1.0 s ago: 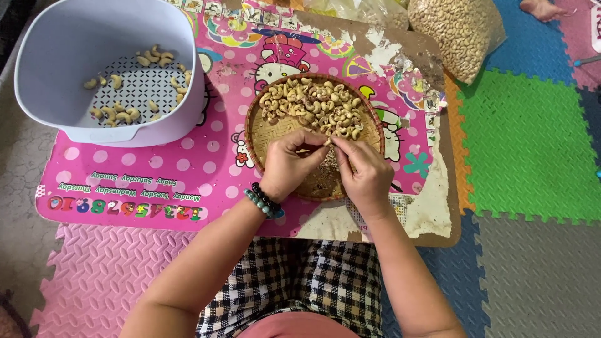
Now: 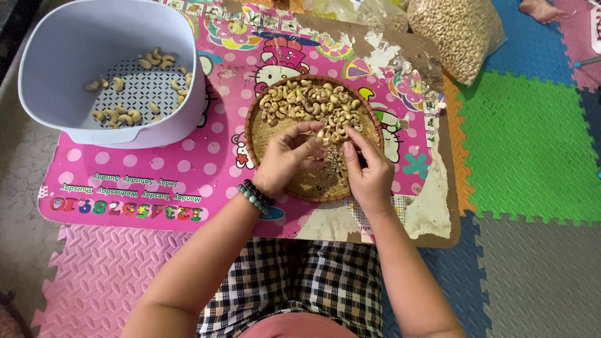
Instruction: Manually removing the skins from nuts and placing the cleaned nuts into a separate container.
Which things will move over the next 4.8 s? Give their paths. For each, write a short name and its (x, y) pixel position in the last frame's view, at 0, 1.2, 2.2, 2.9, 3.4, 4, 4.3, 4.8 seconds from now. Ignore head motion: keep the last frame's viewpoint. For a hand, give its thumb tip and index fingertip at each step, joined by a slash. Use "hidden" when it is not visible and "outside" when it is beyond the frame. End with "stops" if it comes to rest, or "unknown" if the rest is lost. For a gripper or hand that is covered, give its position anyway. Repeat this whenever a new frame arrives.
small dark peeling knife: (361, 158) (363, 159) (374, 158) (353, 159) (352, 160) (349, 162) (351, 162) (355, 162)
left hand: (318, 141)/(318, 126) (279, 126)/(288, 118) (320, 144)/(330, 146) (323, 144)/(327, 134) (322, 144)/(327, 134) (321, 146)/(324, 139) stops
right hand: (350, 144)/(346, 130) (350, 142)/(349, 134) (366, 138)/(363, 129) (340, 147)/(335, 135) (337, 149)/(333, 136) (338, 149)/(332, 137) (339, 146)/(333, 137) (344, 145)/(335, 132)

